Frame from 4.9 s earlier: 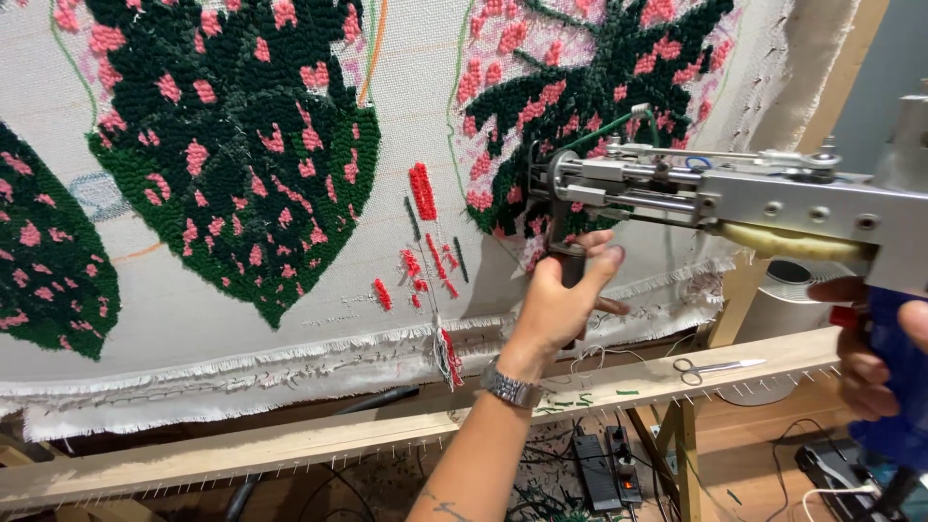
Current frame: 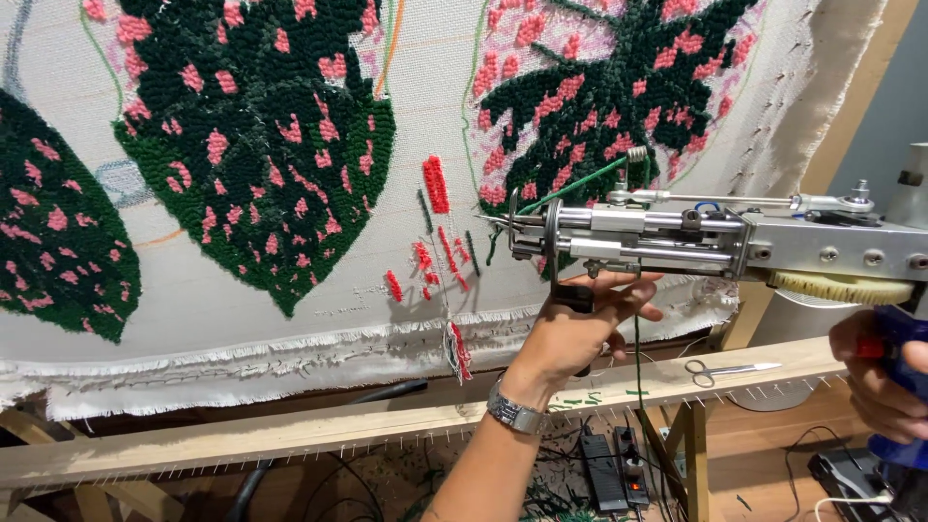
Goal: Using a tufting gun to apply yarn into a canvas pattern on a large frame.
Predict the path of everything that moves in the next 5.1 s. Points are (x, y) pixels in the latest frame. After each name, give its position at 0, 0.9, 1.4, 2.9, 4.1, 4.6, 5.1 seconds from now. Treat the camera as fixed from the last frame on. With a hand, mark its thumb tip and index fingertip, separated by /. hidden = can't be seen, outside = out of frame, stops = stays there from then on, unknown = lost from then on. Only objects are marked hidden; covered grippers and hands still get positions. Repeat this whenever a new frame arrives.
silver and blue tufting gun: (800, 249) (801, 248) (791, 244) (775, 239) (787, 218) (804, 213) (785, 210)
left hand: (632, 299)/(656, 283) (621, 296)/(653, 290) (625, 293)/(651, 290) (621, 329)/(631, 338) (644, 270)/(645, 287) (654, 270)/(649, 273) (646, 267)/(640, 267)
right hand: (912, 342)/(838, 354) (905, 337)/(814, 339) (894, 330)/(790, 321) (891, 320)/(791, 309) unknown

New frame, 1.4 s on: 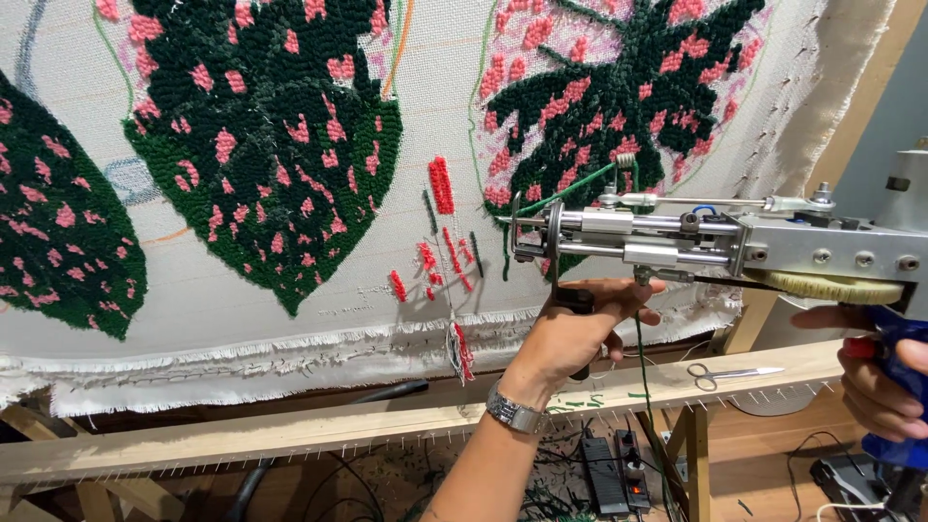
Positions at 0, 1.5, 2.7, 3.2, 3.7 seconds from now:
silver and blue tufting gun: (798, 246) (782, 242) (795, 220) (812, 215) (792, 213)
left hand: (631, 294)/(657, 291) (626, 330)/(636, 339) (650, 271)/(651, 289) (660, 271)/(655, 274) (652, 268)/(646, 268)

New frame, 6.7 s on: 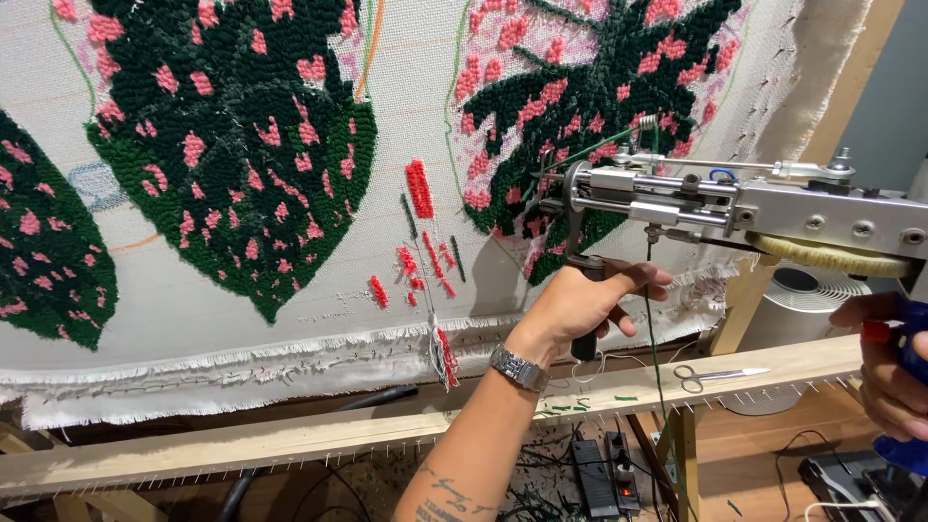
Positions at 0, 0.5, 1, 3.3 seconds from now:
silver and blue tufting gun: (795, 213) (772, 207) (763, 203) (816, 235)
left hand: (646, 266)/(664, 280) (639, 269)/(647, 287) (646, 261)/(645, 285) (665, 283)/(688, 252)

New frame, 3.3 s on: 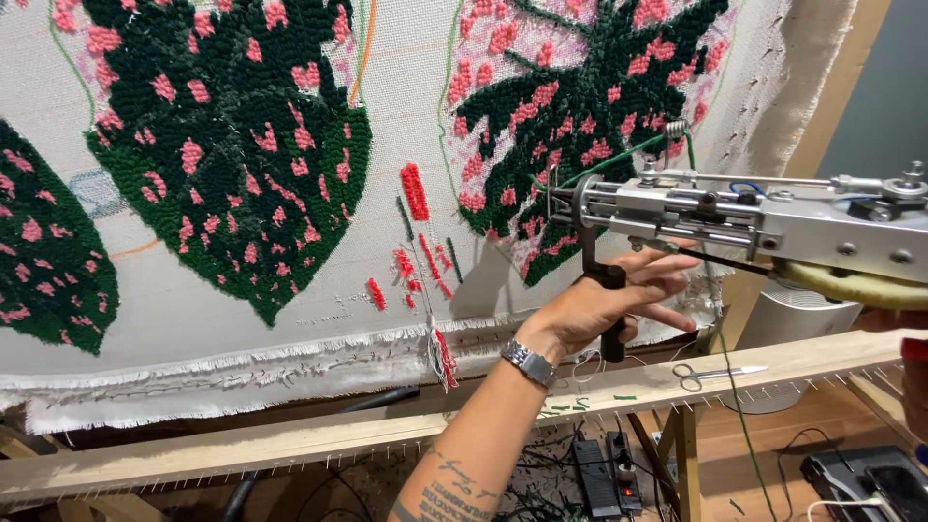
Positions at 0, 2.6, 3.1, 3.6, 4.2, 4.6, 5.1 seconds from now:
silver and blue tufting gun: (818, 235) (805, 243) (800, 233) (767, 220) (768, 204) (747, 203) (729, 199)
left hand: (666, 284)/(689, 253) (656, 293)/(682, 302) (649, 314)/(667, 319) (633, 294)/(647, 301) (651, 258)/(663, 271) (646, 245)/(653, 265) (623, 230)/(634, 251)

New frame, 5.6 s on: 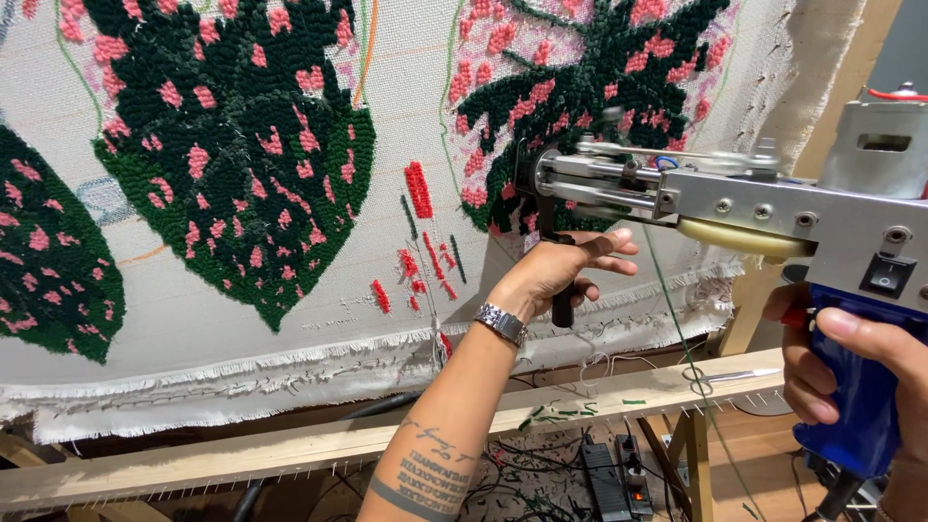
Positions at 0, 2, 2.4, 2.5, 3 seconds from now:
silver and blue tufting gun: (728, 200) (830, 182) (787, 190) (773, 193) (759, 191)
left hand: (623, 233)/(632, 254) (657, 263)/(687, 267) (635, 269)/(655, 274) (629, 269)/(647, 275) (625, 268)/(636, 278)

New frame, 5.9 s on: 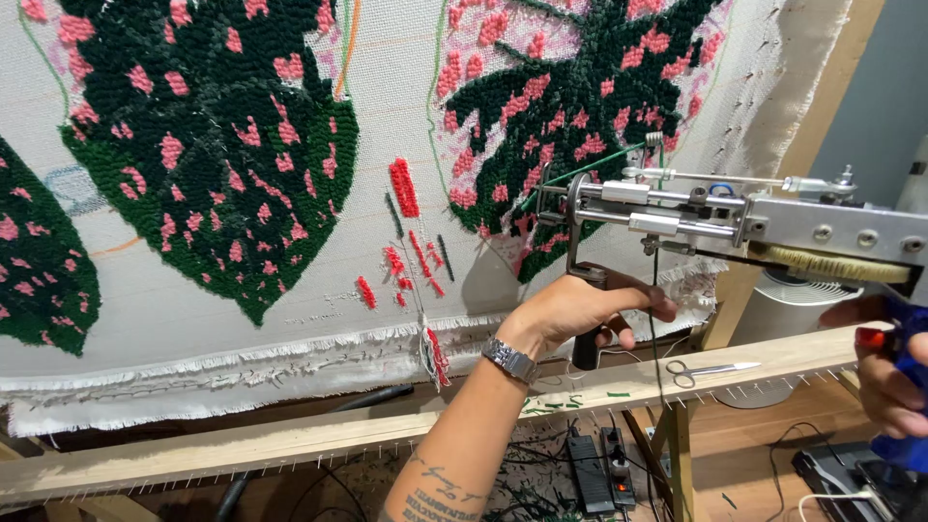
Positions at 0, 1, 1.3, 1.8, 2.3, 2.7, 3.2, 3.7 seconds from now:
silver and blue tufting gun: (800, 225) (772, 260) (747, 277) (729, 283) (720, 279) (695, 278) (664, 289) (687, 280)
left hand: (646, 298)/(666, 307) (636, 308)/(646, 321) (613, 322)/(626, 321) (607, 334)/(611, 323) (604, 330)/(608, 323) (589, 317)/(593, 310) (576, 303)/(581, 294) (585, 302)/(586, 296)
right hand: (902, 350)/(838, 361) (877, 351)/(797, 334) (861, 363)/(788, 347) (853, 372)/(783, 354) (837, 370)/(780, 354) (795, 375)/(766, 380) (724, 383)/(727, 374) (770, 358)/(750, 361)

